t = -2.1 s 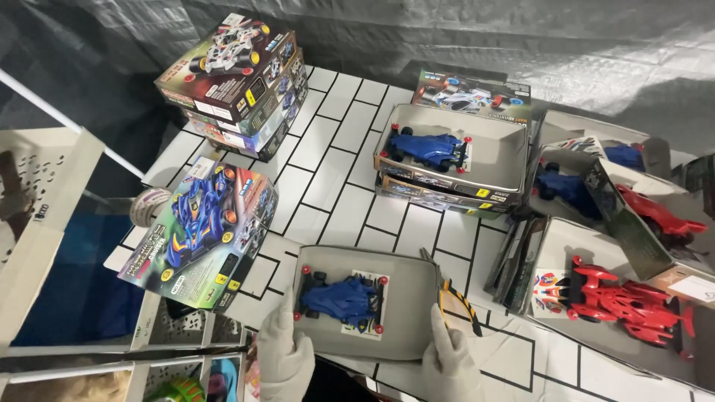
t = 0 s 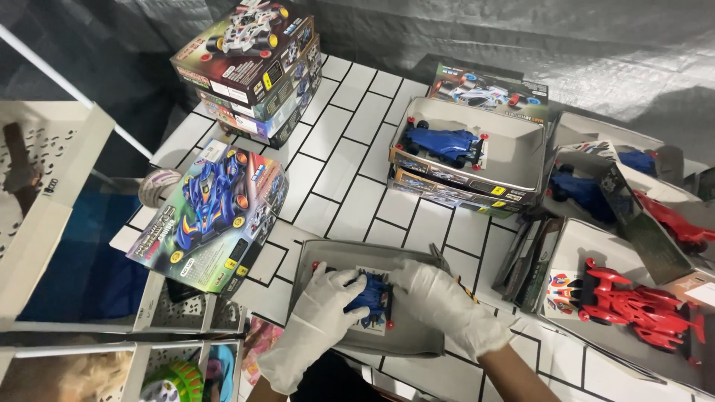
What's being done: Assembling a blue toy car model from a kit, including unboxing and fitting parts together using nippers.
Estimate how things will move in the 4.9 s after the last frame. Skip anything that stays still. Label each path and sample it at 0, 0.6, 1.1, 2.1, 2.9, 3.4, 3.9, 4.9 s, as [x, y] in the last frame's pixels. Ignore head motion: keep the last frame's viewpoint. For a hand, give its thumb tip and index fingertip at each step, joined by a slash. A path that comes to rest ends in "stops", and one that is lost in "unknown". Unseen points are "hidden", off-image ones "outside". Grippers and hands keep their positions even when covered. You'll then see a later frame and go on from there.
black toy car chassis: [351, 297] [351, 298] [351, 298] [350, 299] [349, 300] [337, 297] [346, 277] [367, 297]
blue toy car body shell: [360, 296] [361, 296] [362, 296] [359, 298] [359, 299] [343, 298] [352, 281] [363, 295]
small red roller: [390, 325] hidden hidden hidden [390, 312] [396, 315] [407, 321] [407, 321]
small red roller: [316, 266] [316, 265] [317, 265] [315, 266] [314, 269] [331, 252] [350, 234] [396, 273]
left hand: [366, 312]/[363, 281] [366, 314]/[364, 280] [368, 313]/[365, 281] [366, 313]/[363, 280] [362, 315]/[360, 280] [319, 283]/[313, 264] [364, 288]/[355, 276] [368, 305]/[373, 272]
right hand: [395, 282]/[389, 265] [394, 314]/[393, 325] [403, 322]/[404, 338] [385, 302]/[379, 299] [408, 305]/[401, 306] [348, 325]/[358, 282] [346, 311]/[365, 265] [403, 273]/[396, 291]

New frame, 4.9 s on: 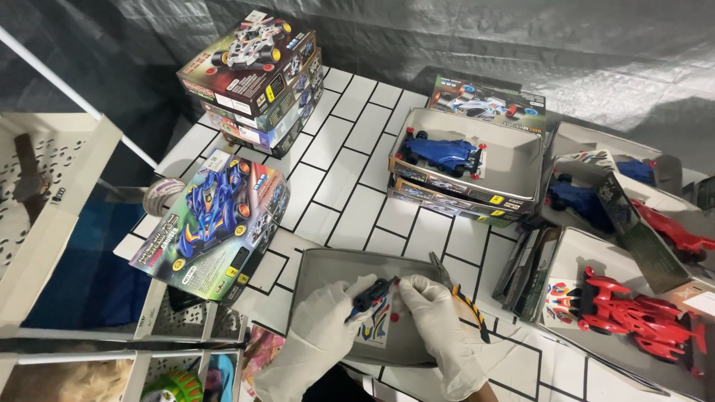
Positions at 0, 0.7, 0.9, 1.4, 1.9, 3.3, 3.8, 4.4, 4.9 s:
black toy car chassis: [366, 304] [368, 303] [365, 295] [374, 297] [373, 294] [339, 281] [315, 276] [354, 298] [353, 301]
blue toy car body shell: [363, 301] [367, 301] [359, 302] hidden hidden [358, 287] [387, 294] [378, 294] [378, 294]
left hand: [368, 312]/[372, 279] [369, 312]/[371, 278] [363, 305]/[363, 267] [356, 291]/[351, 290] [341, 309]/[365, 270] [328, 246]/[329, 243] [268, 299]/[284, 279] [335, 276]/[330, 277] [321, 261]/[332, 280]
right hand: [402, 280]/[396, 298] [401, 288]/[399, 279] [400, 293]/[402, 277] [399, 298]/[402, 306] [398, 303]/[401, 299] [365, 321]/[381, 298] [398, 329]/[411, 305] [360, 307]/[358, 296] [374, 314]/[374, 312]

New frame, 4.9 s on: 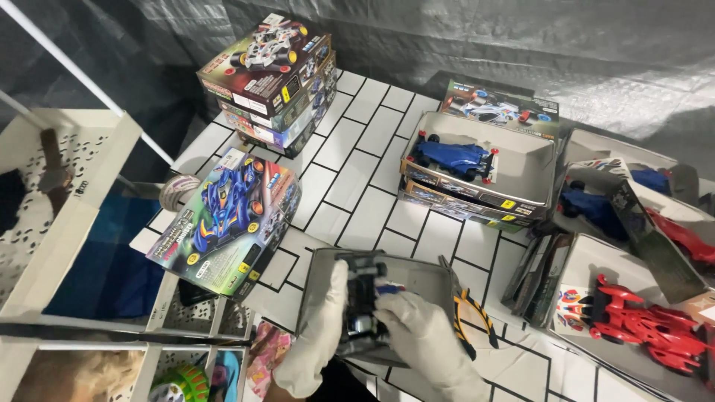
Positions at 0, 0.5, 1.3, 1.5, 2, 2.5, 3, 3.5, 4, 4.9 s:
black toy car chassis: [361, 301] [359, 299] [364, 289] [357, 284] [392, 296] [366, 292] [356, 301] [346, 301] stops
thin metal axle with wheel: hidden hidden hidden hidden hidden hidden [422, 322] [398, 317] [398, 318] [409, 319]
left hand: [331, 261]/[340, 281] [340, 284]/[357, 282] [347, 314]/[348, 282] [335, 301]/[347, 285] [377, 330]/[371, 295] [359, 303]/[362, 322] [345, 306]/[353, 323] [327, 298]/[318, 304] [393, 312]/[397, 327] [377, 309]/[382, 314]
right hand: [382, 315]/[381, 313] [378, 300]/[371, 290] [362, 303]/[369, 295] [368, 303]/[365, 291] [396, 293]/[390, 284] [372, 308]/[379, 297] [416, 325]/[412, 321] [408, 320]/[404, 312] [400, 319]/[391, 317] [433, 345]/[433, 334]

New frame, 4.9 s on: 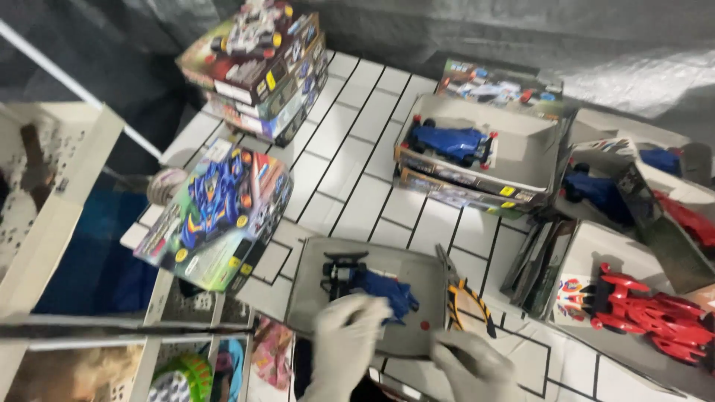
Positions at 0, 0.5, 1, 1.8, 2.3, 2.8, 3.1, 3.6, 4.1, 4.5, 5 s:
thin metal axle with wheel: [404, 314] [410, 314] [421, 312] [417, 316] [419, 324] [419, 331] [415, 326] [407, 319] [403, 322] [399, 324] [419, 331]
left hand: [369, 305]/[376, 310] [399, 298]/[408, 316] [415, 309]/[423, 311] [410, 307]/[412, 320] [418, 315]/[422, 322] [410, 324]/[410, 322] [377, 307]/[411, 310] [397, 309]/[407, 301] [412, 311]/[418, 305] [396, 310]/[416, 318] [398, 319]/[391, 293]
right hand: [429, 340]/[429, 328] [428, 323]/[427, 306] [428, 329]/[429, 314] [456, 315]/[432, 311] [420, 323]/[412, 320] [428, 334]/[422, 326] [427, 331]/[410, 321] [410, 326]/[410, 307] [419, 320]/[414, 314] [412, 321]/[398, 312] [428, 328]/[420, 332]

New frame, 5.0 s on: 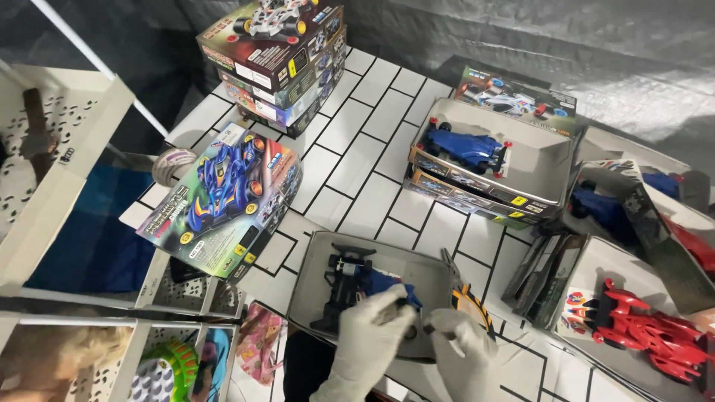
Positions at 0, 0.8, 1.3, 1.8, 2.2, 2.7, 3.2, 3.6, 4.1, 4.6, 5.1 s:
black toy car chassis: [344, 288] [353, 289] [350, 279] [362, 279] [375, 275] [375, 283] [378, 277] [371, 273] [352, 267] [355, 271] [362, 271]
left hand: [410, 315]/[403, 288] [334, 292]/[330, 274] [350, 300]/[353, 289] [360, 292]/[366, 296] [365, 291]/[363, 288] [364, 293]/[366, 288] [368, 279]/[365, 281] [363, 270]/[372, 282] [335, 253]/[337, 264] [337, 265]/[347, 269] [348, 282]/[369, 271]
right hand: [439, 325]/[432, 329] [365, 316]/[359, 296] [382, 301]/[385, 287] [376, 316]/[365, 306] [379, 316]/[368, 310] [374, 318]/[362, 320] [361, 319]/[359, 319] [362, 331]/[374, 331] [381, 304]/[374, 293] [381, 297]/[376, 297] [366, 304]/[367, 306]

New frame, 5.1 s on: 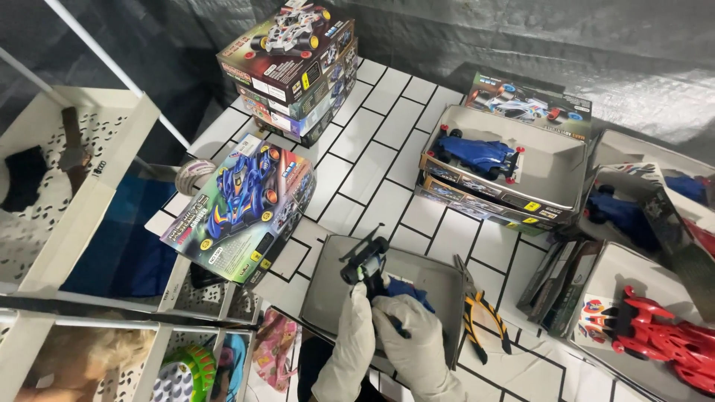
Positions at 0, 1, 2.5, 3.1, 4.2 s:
black toy car chassis: [371, 277] [386, 328] [357, 298] stops
left hand: [357, 288]/[378, 277] [377, 296]/[375, 308] [338, 259]/[342, 257] [352, 274]/[367, 288] [426, 310]/[429, 322]
right hand: [376, 310]/[376, 312] [404, 301]/[404, 296] [431, 294]/[425, 283] [476, 315]/[475, 305] [431, 323]/[428, 310]

